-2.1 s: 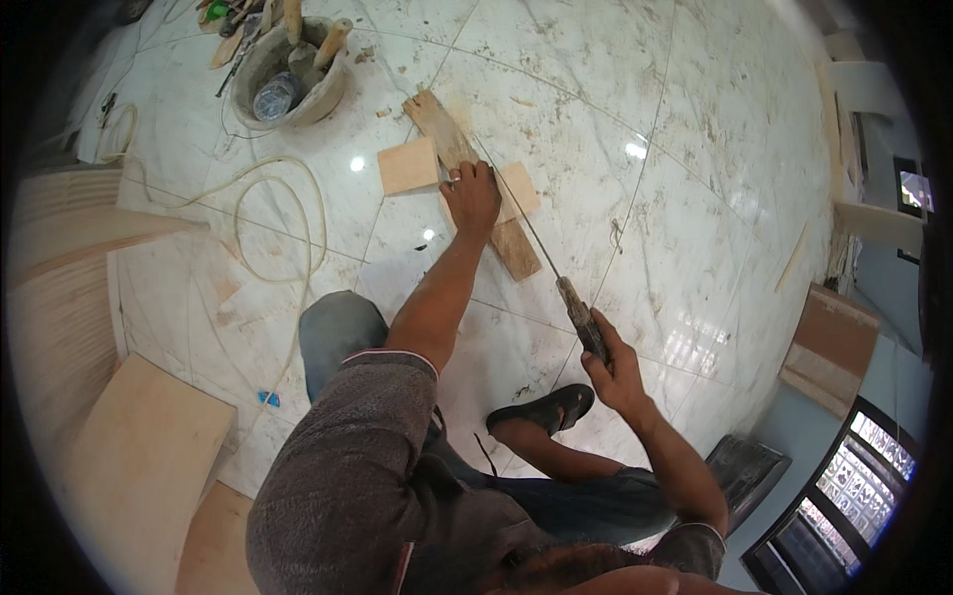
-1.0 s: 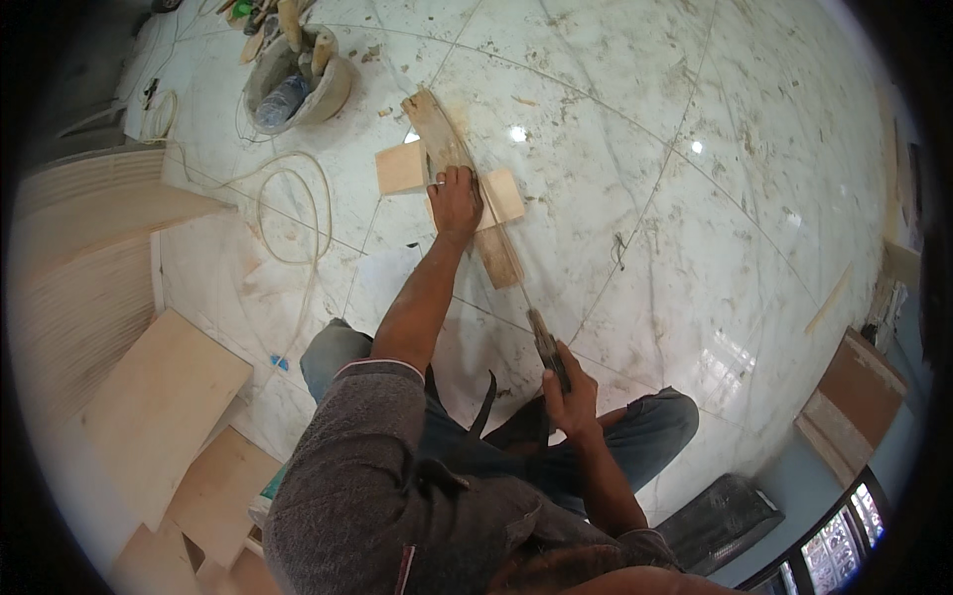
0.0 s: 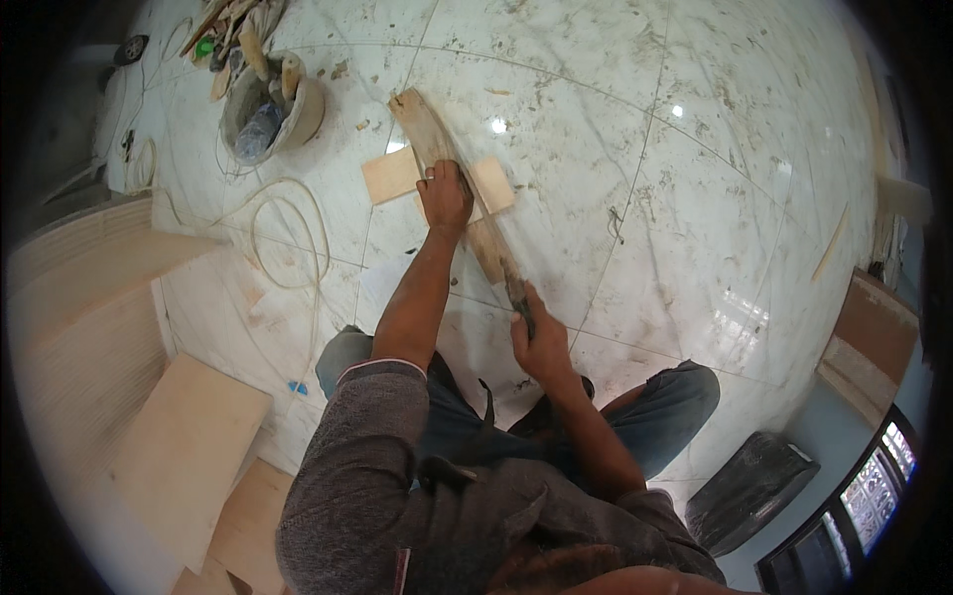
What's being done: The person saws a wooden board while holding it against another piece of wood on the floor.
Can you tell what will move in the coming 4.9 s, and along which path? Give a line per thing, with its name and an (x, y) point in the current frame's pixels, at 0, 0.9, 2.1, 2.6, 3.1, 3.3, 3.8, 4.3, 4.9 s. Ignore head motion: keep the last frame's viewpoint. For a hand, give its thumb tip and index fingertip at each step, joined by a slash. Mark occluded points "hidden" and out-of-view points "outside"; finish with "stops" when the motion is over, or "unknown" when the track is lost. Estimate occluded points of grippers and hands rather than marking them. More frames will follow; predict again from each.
handsaw: (499, 247) (521, 308) (524, 313) (509, 269) (504, 239) (522, 308) (507, 250) (501, 241) (531, 294)
left hand: (457, 178)/(454, 171) (458, 173)/(455, 166) (460, 170)/(455, 163) (464, 166)/(461, 160) (465, 168)/(463, 161) (465, 167)/(462, 159) (465, 168)/(463, 161) (468, 168)/(464, 163) (473, 159)/(465, 157)
right hand: (524, 327)/(534, 293) (535, 372)/(544, 336) (536, 374)/(546, 337) (532, 340)/(539, 309) (525, 317)/(532, 291) (541, 367)/(548, 337) (530, 321)/(537, 293) (525, 307)/(534, 278) (551, 365)/(561, 336)

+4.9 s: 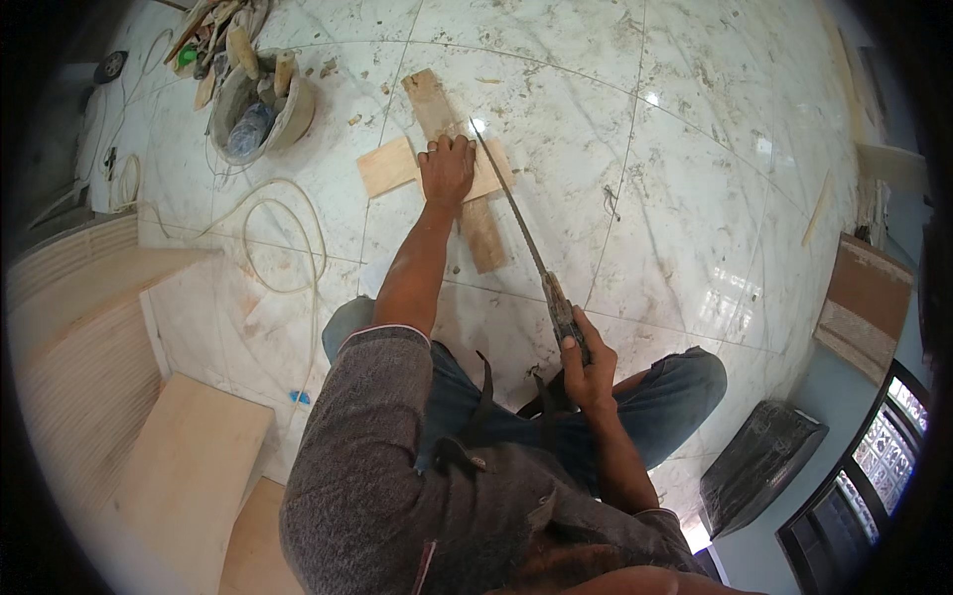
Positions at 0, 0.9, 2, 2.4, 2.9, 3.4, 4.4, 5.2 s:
handsaw: (543, 272) (539, 271) (528, 241) (520, 230) (519, 222) (509, 217) (556, 232) (495, 191)
rectangular plywood board: (476, 171) (478, 174) (478, 168) (479, 166) (482, 166) (458, 173) stops
left hand: (473, 147)/(465, 146) (471, 150)/(463, 151) (472, 143)/(462, 145) (472, 144)/(462, 147) (473, 143)/(463, 144) (435, 148)/(430, 160) (439, 148)/(443, 167) (438, 151)/(436, 163)
right hand: (569, 341)/(576, 312) (570, 333)/(574, 305) (555, 304)/(559, 277) (547, 302)/(552, 276) (543, 284)/(547, 257) (554, 269)/(550, 240) (605, 290)/(605, 249) (551, 240)/(549, 204)

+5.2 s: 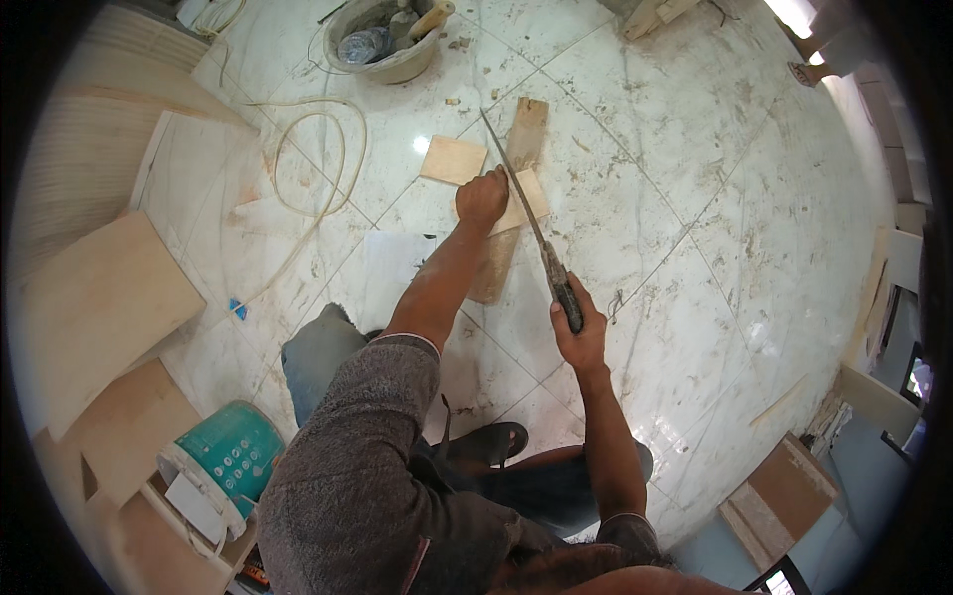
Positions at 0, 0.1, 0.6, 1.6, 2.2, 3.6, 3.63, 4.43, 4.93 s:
handsaw: (539, 238) (543, 238) (539, 256) (566, 276) (527, 290) (542, 314) (543, 313) (529, 337) (525, 333)
rectangular plywood board: (511, 204) (516, 202) (529, 211) (522, 236) (527, 244) (549, 264) (549, 263) (543, 258) (543, 276)
long weathered wooden plank: (509, 195) (509, 195) (509, 195) (532, 215) (542, 225) stops
small square plywood piece with one white face: (453, 161) (453, 161) (453, 161) (453, 161) (453, 161) (453, 161) (453, 161) (453, 161) (556, 117)
left hand: (506, 175)/(495, 184) (508, 174)/(498, 182) (544, 176)/(530, 174) (535, 200)/(518, 177) (548, 221)/(544, 213) (563, 240)/(557, 235) (564, 239)/(557, 234) (558, 233)/(550, 229) (551, 252)/(545, 246)
right hand: (561, 307)/(576, 276) (556, 309)/(572, 279) (515, 330)/(542, 313) (565, 349)/(586, 328) (482, 354)/(515, 345) (500, 374)/(529, 362) (501, 374)/(530, 361) (483, 396)/(516, 382) (484, 391)/(512, 380)

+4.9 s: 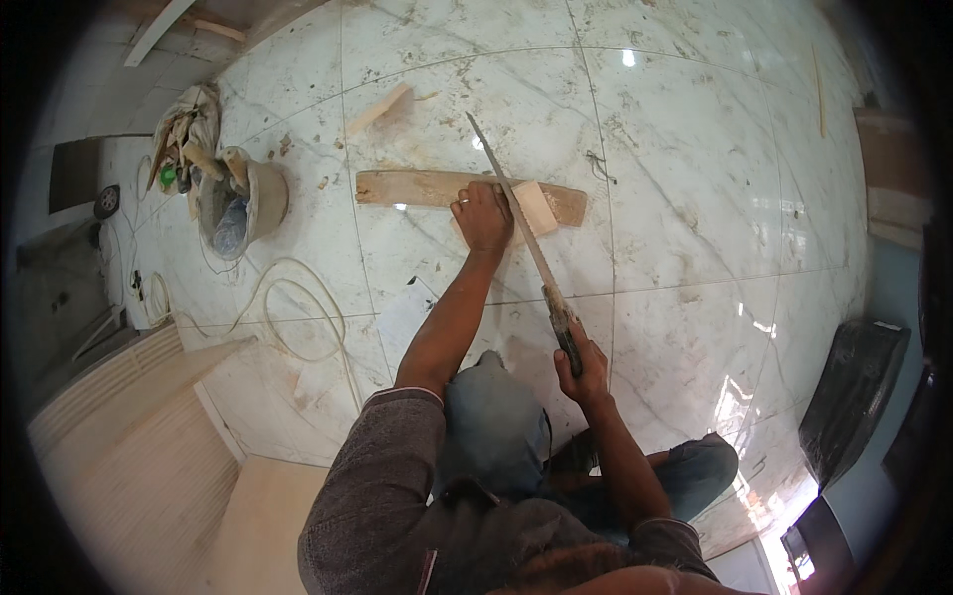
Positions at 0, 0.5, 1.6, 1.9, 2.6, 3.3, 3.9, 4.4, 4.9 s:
handsaw: (543, 272) (520, 241) (531, 239) (553, 284) (572, 306) (570, 296) (572, 309) (560, 302) (556, 302)
rectangular plywood board: (515, 213) (485, 194) (498, 187) (497, 191) (499, 192) (494, 186) stops
small square plywood piece with one white face: (378, 109) (401, 115) stops
left hand: (498, 190)/(490, 191) (470, 170)/(465, 171) (478, 167)/(471, 168) (479, 168)/(472, 169) (484, 168)/(475, 169) (474, 151)/(468, 152) (504, 211)/(477, 155) (487, 160)/(482, 157) (489, 164)/(481, 164)
right hand: (560, 350)/(573, 319) (550, 311)/(560, 280) (564, 313)/(574, 274) (586, 364)/(596, 324) (603, 388)/(619, 353) (605, 388)/(623, 353) (602, 398)/(619, 364) (589, 389)/(605, 356) (580, 387)/(596, 350)

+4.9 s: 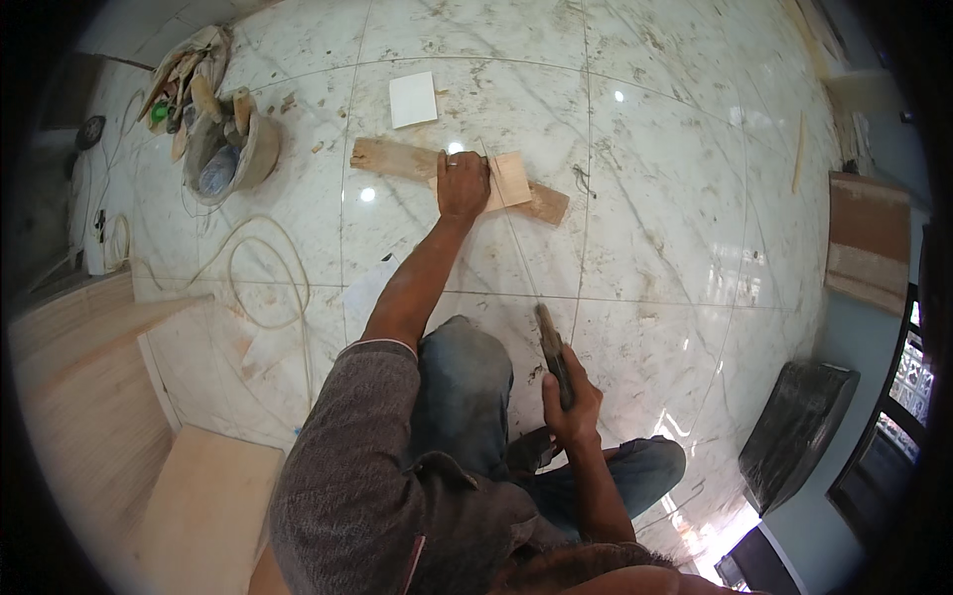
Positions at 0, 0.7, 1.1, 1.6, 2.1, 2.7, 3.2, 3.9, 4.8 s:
handsaw: (535, 295) (537, 294) (529, 277) (551, 262) (541, 286) (541, 304) (535, 272) (572, 299) (556, 305)
left hand: (485, 162)/(477, 161) (479, 163)/(472, 164) (480, 162)/(473, 165) (486, 162)/(479, 163) (486, 160)/(479, 158) (488, 157)/(479, 161) (488, 161)/(478, 164) (492, 155)/(482, 154) (455, 192)/(439, 185)
right hand: (549, 377)/(567, 343) (542, 373)/(560, 337) (535, 358)/(553, 323) (564, 370)/(589, 337) (556, 376)/(575, 345) (553, 391)/(573, 359) (550, 359)/(568, 325) (586, 407)/(609, 372) (582, 408)/(599, 375)

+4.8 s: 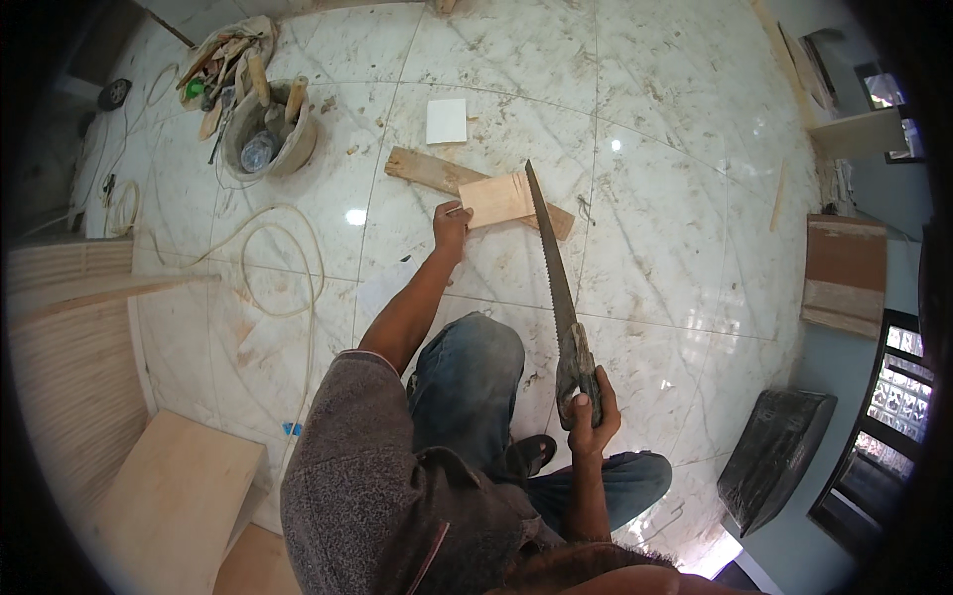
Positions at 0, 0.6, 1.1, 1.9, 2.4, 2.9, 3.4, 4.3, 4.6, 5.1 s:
handsaw: (563, 305) (561, 304) (552, 302) (573, 312) (571, 315) (558, 319) (551, 315) (535, 276) (532, 272) (531, 248)
rectangular plywood board: (496, 199) (528, 204) (526, 204) (489, 217) (497, 207) (483, 208) (478, 206) (491, 198) stops
left hand: (473, 209)/(457, 203) (498, 207)/(489, 189) (495, 216)/(483, 207) (480, 172)/(481, 167) (520, 221)/(520, 183) (502, 222)/(503, 195) (498, 206)/(500, 190) (493, 177)/(489, 174) stops
right hand: (584, 395)/(597, 370) (577, 387)/(591, 363) (569, 383)/(582, 361) (587, 397)/(606, 372) (584, 395)/(600, 371) (575, 404)/(591, 378) (571, 401)/(587, 374) (546, 339)/(561, 315) (544, 342)/(561, 316) (553, 323)/(563, 300)

